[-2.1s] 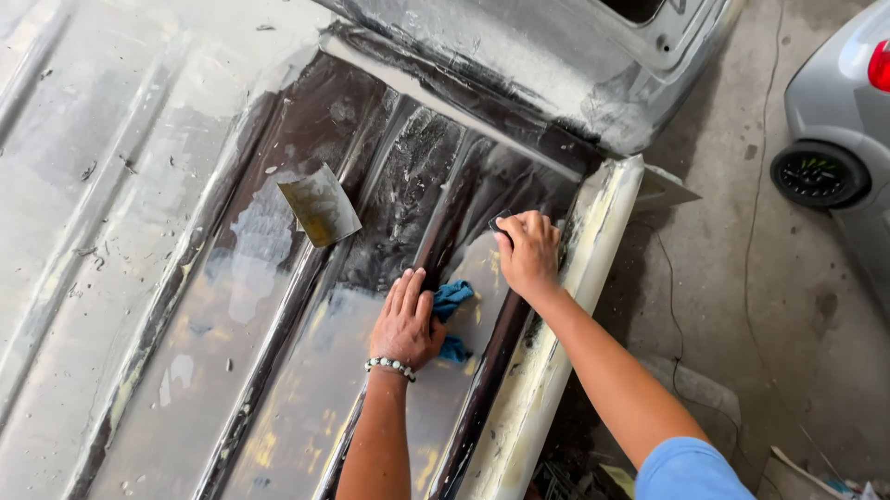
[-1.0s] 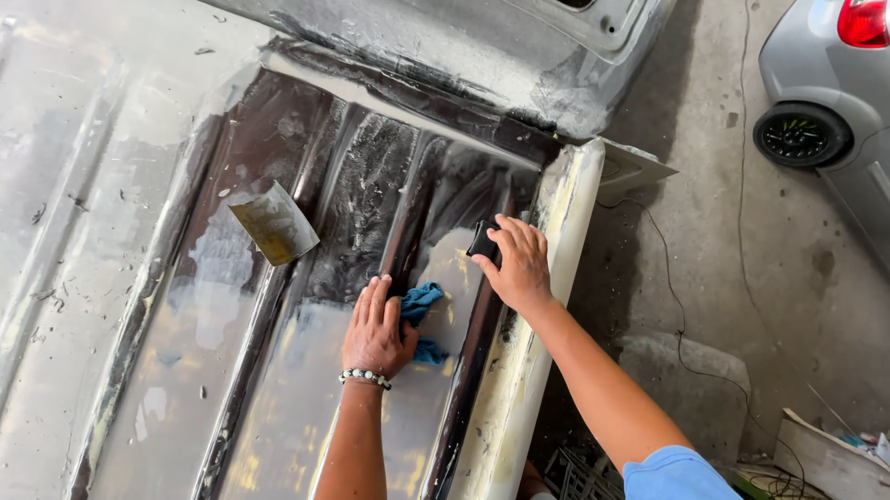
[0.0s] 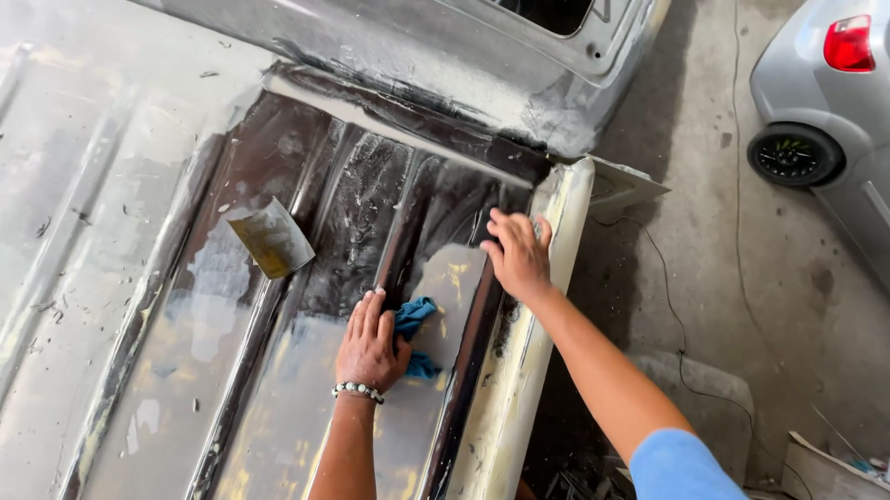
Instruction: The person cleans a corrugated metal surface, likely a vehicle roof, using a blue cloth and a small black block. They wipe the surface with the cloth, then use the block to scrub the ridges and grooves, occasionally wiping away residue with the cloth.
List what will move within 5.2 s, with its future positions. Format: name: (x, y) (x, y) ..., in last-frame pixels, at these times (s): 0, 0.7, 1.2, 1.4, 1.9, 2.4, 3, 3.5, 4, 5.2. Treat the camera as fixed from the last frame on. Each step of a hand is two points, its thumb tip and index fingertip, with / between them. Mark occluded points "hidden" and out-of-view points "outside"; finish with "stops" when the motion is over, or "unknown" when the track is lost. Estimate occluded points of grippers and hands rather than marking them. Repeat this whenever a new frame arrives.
blue cloth: (413, 331) (448, 281) (450, 281) (451, 282) (453, 278) (424, 302) (427, 321) (464, 311) (423, 334) (365, 377)
small black sanding block: (495, 228) hidden hidden hidden hidden (471, 233) (453, 273) (394, 301) hidden (396, 425)
left hand: (397, 337)/(390, 311) (431, 276)/(432, 249) (457, 308)/(445, 260) (456, 309)/(446, 261) (456, 307)/(447, 258) (416, 322)/(414, 292) (439, 322)/(433, 297) (466, 296)/(458, 300) (427, 366)/(439, 323) (360, 359)/(351, 338)
right hand: (484, 243)/(491, 226) (475, 245)/(482, 229) (487, 224)/(496, 210) (485, 232)/(493, 218) (489, 208)/(503, 195) (477, 255)/(482, 223) (442, 291)/(452, 265) (406, 294)/(394, 289) (411, 423)/(402, 406) (396, 442)/(396, 416)

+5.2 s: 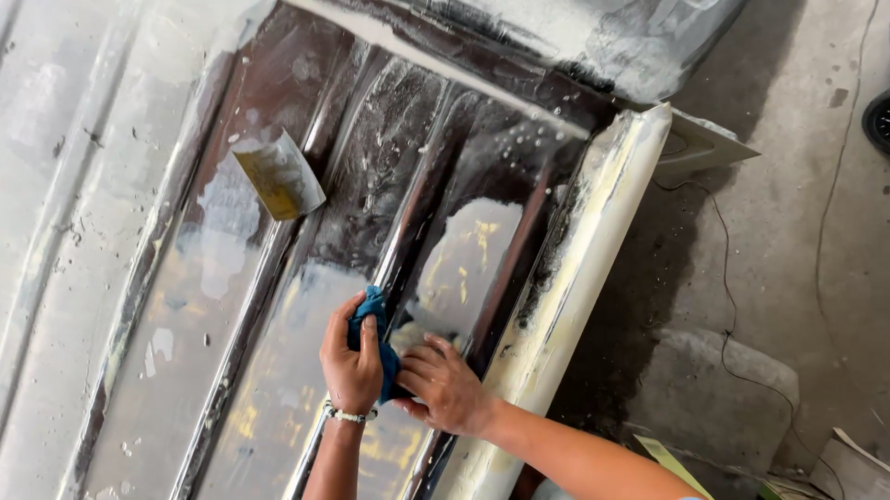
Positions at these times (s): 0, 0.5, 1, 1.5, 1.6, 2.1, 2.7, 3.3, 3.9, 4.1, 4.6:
blue cloth: (373, 336) (414, 312) (412, 312) (409, 313) (410, 311) (395, 308) (399, 320) (399, 320) (401, 344) (398, 424) (398, 424)
small black sanding block: (399, 389) (404, 390) (404, 390) (404, 390) (404, 390) (404, 390) (404, 390) (404, 390) (404, 390) (393, 378) (469, 228)
left hand: (369, 317)/(362, 294) (408, 336)/(407, 300) (404, 336)/(404, 299) (403, 336)/(403, 298) (403, 335)/(402, 297) (395, 334)/(383, 294) (391, 357)/(377, 326) (376, 372)/(355, 334) (377, 352)/(378, 318) (390, 312)/(397, 277) (418, 319)/(444, 290)
right hand: (397, 405)/(399, 378) (434, 279)/(425, 226) (485, 156)/(511, 105) (442, 185)/(457, 126) (454, 163)/(470, 107) (413, 304)/(414, 262) (428, 235)/(436, 191) (427, 218)/(437, 174) (437, 304)/(439, 281) (400, 395)/(404, 356) (461, 236)/(478, 214)

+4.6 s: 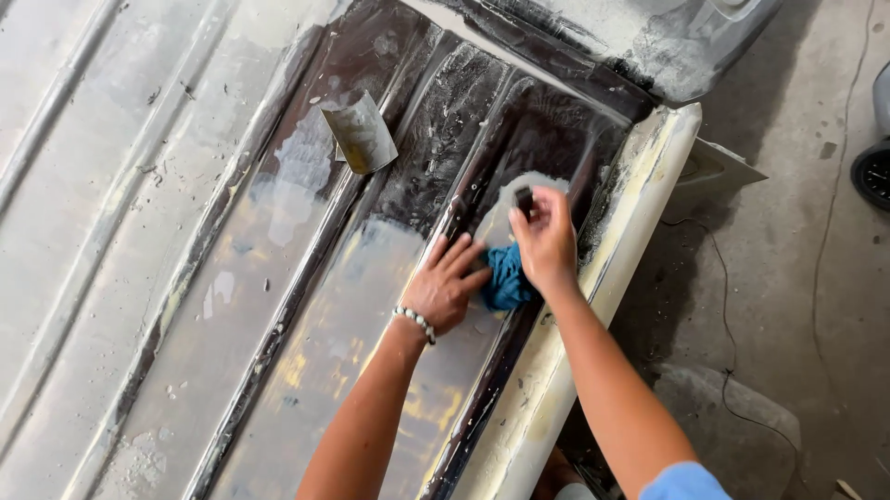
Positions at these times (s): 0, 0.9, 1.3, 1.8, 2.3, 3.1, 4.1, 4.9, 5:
small black sanding block: (524, 201) (471, 192) (471, 186) (487, 172) (467, 200) (472, 205) (473, 212) (464, 233) (469, 218)
left hand: (463, 294)/(490, 267) (445, 293)/(451, 257) (446, 292)/(452, 255) (443, 290)/(450, 254) (444, 288)/(452, 254) (445, 290)/(453, 256) (443, 288)/(451, 255) (437, 285)/(440, 255) (435, 286)/(438, 258)
right hand: (513, 214)/(529, 195) (455, 208)/(476, 194) (451, 206)/(479, 193) (483, 189)/(487, 190) (459, 222)/(474, 205) (473, 227)/(476, 227) (462, 229)/(486, 207) (457, 241)/(479, 221) (461, 227)/(482, 207)

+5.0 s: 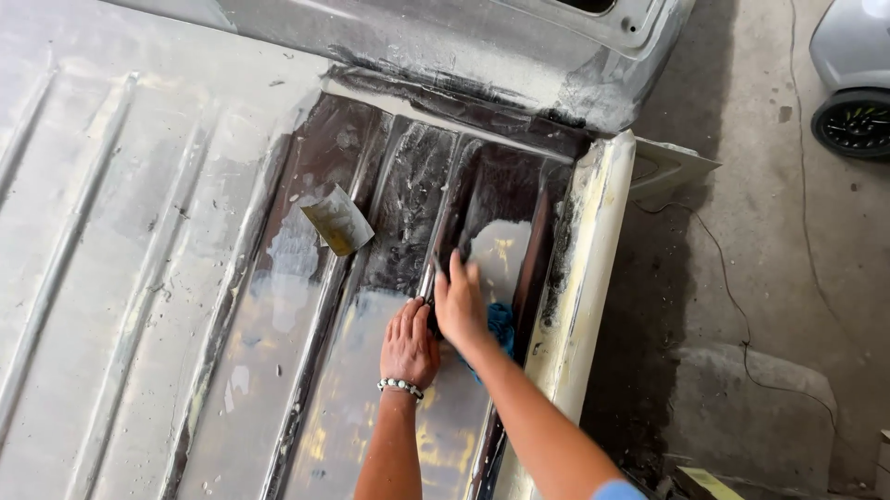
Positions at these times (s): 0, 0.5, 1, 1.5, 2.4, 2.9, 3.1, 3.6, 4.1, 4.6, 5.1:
small black sanding block: (444, 261) (440, 273) (455, 239) (445, 269) (454, 248) (446, 244) (431, 299) (447, 252) (438, 301) (443, 291) (442, 319)
left hand: (428, 329)/(425, 302) (426, 326)/(424, 299) (429, 328)/(426, 298) (430, 326)/(425, 298) (426, 330)/(421, 298) (411, 345)/(401, 317) (407, 353)/(395, 328) (411, 357)/(398, 330) (406, 350)/(393, 328) stops
right hand: (440, 269)/(458, 246) (440, 280)/(454, 256) (443, 260)/(461, 240) (438, 276)/(457, 254) (447, 255)/(466, 232) (441, 268)/(451, 243) (433, 311)/(441, 281) (438, 273)/(451, 248) (430, 309)/(450, 282) (434, 300)/(452, 276) (432, 330)/(450, 305)

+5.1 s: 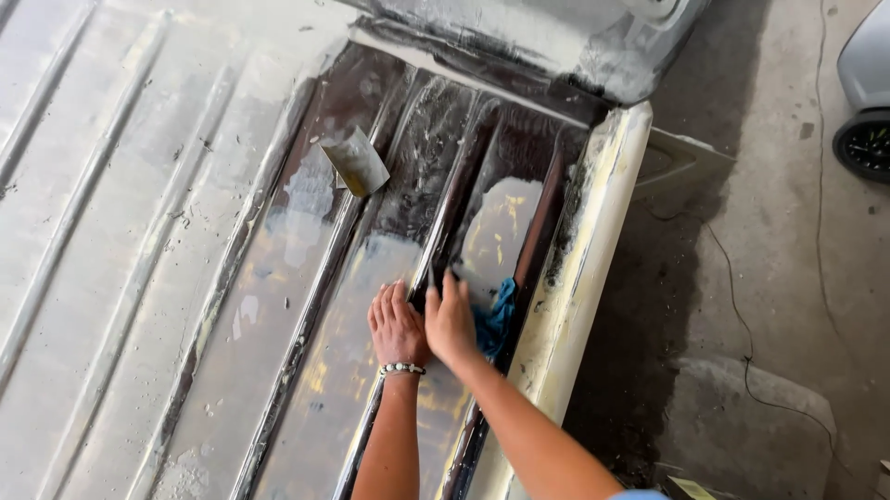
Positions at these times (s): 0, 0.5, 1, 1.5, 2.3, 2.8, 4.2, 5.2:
small black sanding block: (442, 279) (446, 258) (484, 200) (485, 199) (473, 202) (458, 225) (444, 266) (444, 258)
left hand: (409, 302)/(398, 278) (424, 309)/(419, 283) (444, 291)/(445, 252) (456, 265)/(448, 229) (450, 285)/(445, 254) (445, 286)/(442, 261) (437, 285)/(423, 258) (439, 290)/(423, 261)
right hand: (431, 288)/(450, 268) (437, 264)/(458, 246) (481, 213)/(483, 194) (481, 213)/(487, 190) (472, 213)/(486, 185) (467, 230)/(450, 215) (453, 252)/(436, 256) (452, 243)/(442, 249)

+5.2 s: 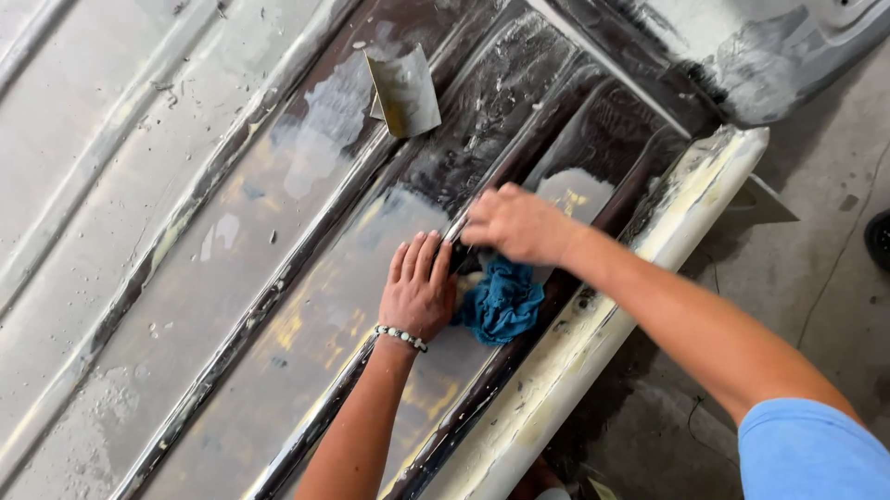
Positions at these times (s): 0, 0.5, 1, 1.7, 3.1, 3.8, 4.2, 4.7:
small black sanding block: (473, 246) (463, 267) (471, 256) (523, 195) (532, 172) (566, 155) (590, 180) (582, 165)
left hand: (453, 279)/(448, 240) (453, 276)/(445, 239) (454, 276)/(444, 236) (476, 268)/(483, 231) (476, 242)/(467, 224) (487, 244)/(493, 202) (541, 215)/(541, 162) (515, 242)/(520, 196)
right hand: (488, 232)/(473, 234) (479, 244)/(461, 246) (485, 246)/(470, 247) (516, 207)/(515, 182) (534, 180)/(515, 182) (556, 164)/(564, 149) (587, 182)/(592, 163) (579, 168)/(592, 151)

